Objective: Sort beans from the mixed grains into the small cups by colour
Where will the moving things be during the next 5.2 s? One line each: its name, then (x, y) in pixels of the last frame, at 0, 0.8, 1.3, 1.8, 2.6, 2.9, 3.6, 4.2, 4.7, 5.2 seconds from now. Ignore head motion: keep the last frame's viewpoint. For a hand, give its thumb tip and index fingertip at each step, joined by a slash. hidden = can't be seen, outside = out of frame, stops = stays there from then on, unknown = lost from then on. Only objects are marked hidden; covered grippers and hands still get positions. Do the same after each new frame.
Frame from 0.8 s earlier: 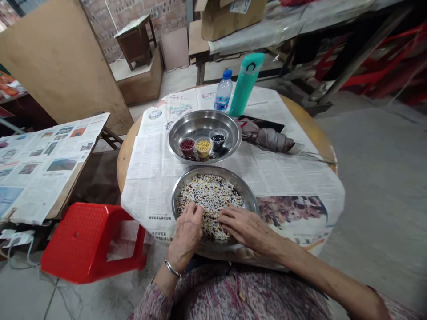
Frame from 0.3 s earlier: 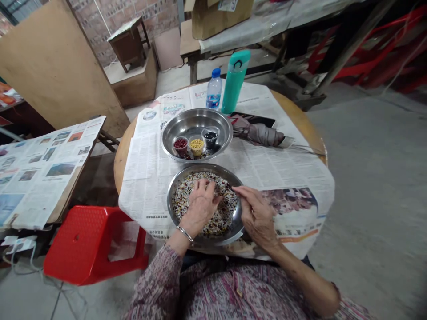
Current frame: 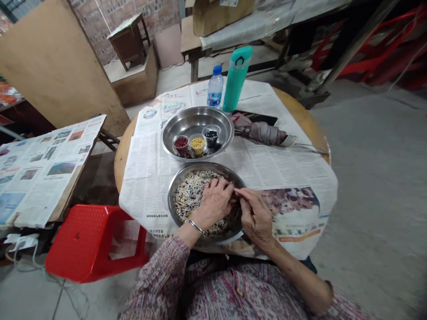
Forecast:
left hand: (233, 199)/(233, 190) (219, 187)/(219, 184) (228, 219)/(231, 217) (195, 186)/(195, 179) (208, 229)/(210, 224) (222, 207)/(227, 202) (229, 209)/(231, 207) (208, 182)/(203, 173) (212, 207)/(219, 207) (187, 217)/(191, 217)
right hand: (242, 200)/(233, 190) (242, 199)/(236, 188) (242, 198)/(235, 190) (242, 198)/(235, 189) (241, 199)/(234, 191) (242, 198)/(234, 191) (242, 198)/(234, 190) (241, 198)/(234, 190) (240, 200)/(233, 190) (207, 185)/(202, 179)

